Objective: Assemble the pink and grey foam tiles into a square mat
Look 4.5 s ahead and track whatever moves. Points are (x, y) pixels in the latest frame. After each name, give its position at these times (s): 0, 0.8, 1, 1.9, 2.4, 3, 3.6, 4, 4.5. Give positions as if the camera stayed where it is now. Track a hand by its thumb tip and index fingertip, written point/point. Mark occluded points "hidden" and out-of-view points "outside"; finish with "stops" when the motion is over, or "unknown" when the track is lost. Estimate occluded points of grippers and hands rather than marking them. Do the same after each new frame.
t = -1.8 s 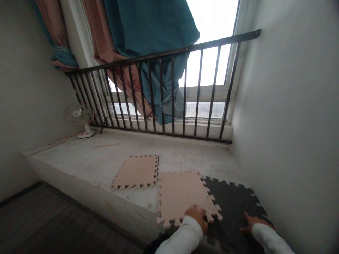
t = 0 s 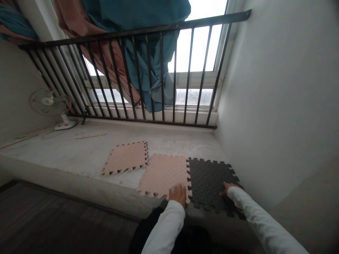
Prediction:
left hand: (185, 200)/(185, 188) (188, 200)/(193, 194) (186, 199)/(191, 194) (177, 190)/(174, 179) (148, 186)/(140, 183) (171, 188)/(166, 176) (191, 189)/(189, 179) (193, 188)/(189, 178) (196, 182)/(190, 173)

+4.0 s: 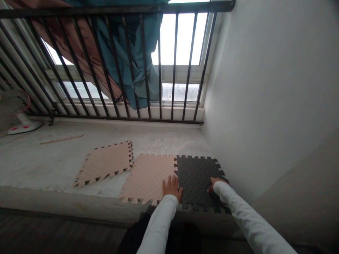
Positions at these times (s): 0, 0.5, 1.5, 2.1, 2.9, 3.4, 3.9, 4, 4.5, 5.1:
pink foam tile: (106, 162) (106, 162) (106, 162) (106, 162) (107, 161) (157, 150) (196, 160) (195, 159) (193, 147) (193, 146)
left hand: (181, 187)/(177, 177) (184, 181)/(178, 171) (175, 163)/(178, 161) (182, 173)/(179, 164) (124, 170)/(120, 173) (172, 164)/(169, 162) (158, 185)/(154, 176) stops
right hand: (209, 193)/(210, 182) (210, 194)/(211, 181) (210, 194)/(211, 182) (210, 194)/(211, 182) (209, 191)/(210, 180) (210, 191)/(213, 179) (189, 184)/(196, 172) (186, 177)/(194, 168) (186, 160)/(193, 154) (186, 156)/(192, 152)

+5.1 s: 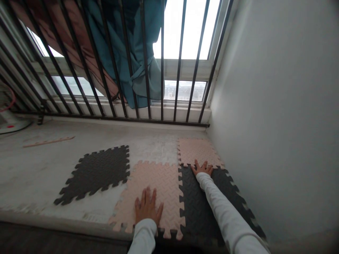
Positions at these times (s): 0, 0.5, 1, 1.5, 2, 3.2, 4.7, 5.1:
dark grey foam tile: (97, 172) (97, 172) (97, 172) (97, 172) (100, 167) (105, 163) (162, 148) (162, 149)
left hand: (159, 204)/(155, 189) (159, 203)/(155, 189) (160, 203)/(155, 189) (139, 194)/(140, 186) (124, 171)/(130, 167) (130, 163)/(125, 164) (172, 164)/(173, 160) (172, 165)/(173, 160)
right hand: (191, 165)/(197, 160) (176, 169)/(181, 162) (199, 167)/(209, 164) (199, 171)/(204, 163) stops

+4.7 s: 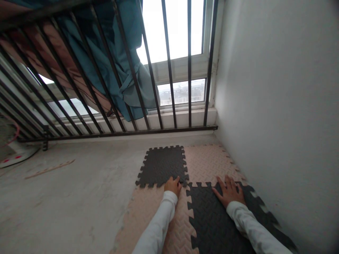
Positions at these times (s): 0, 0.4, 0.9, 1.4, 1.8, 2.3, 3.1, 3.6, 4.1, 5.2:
left hand: (178, 183)/(179, 177) (179, 184)/(179, 178) (184, 179)/(182, 174) (187, 176)/(184, 167) (160, 180)/(154, 173) (156, 190)/(150, 180) (157, 190)/(152, 180) stops

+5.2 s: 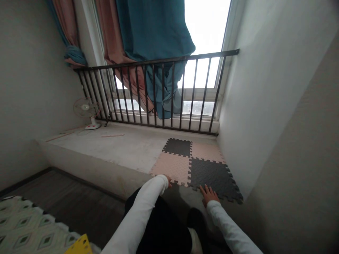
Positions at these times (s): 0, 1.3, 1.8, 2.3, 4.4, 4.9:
pink foam tile: (172, 168) (172, 168) (168, 168) (131, 120) (172, 132) (144, 157)
dark grey foam tile: (178, 147) (178, 147) (178, 147) (178, 147) (171, 137) hidden
right hand: (206, 201)/(200, 186) (204, 173)/(205, 167) (191, 163)/(190, 160) (197, 163)/(197, 158) (209, 170)/(211, 166) unknown

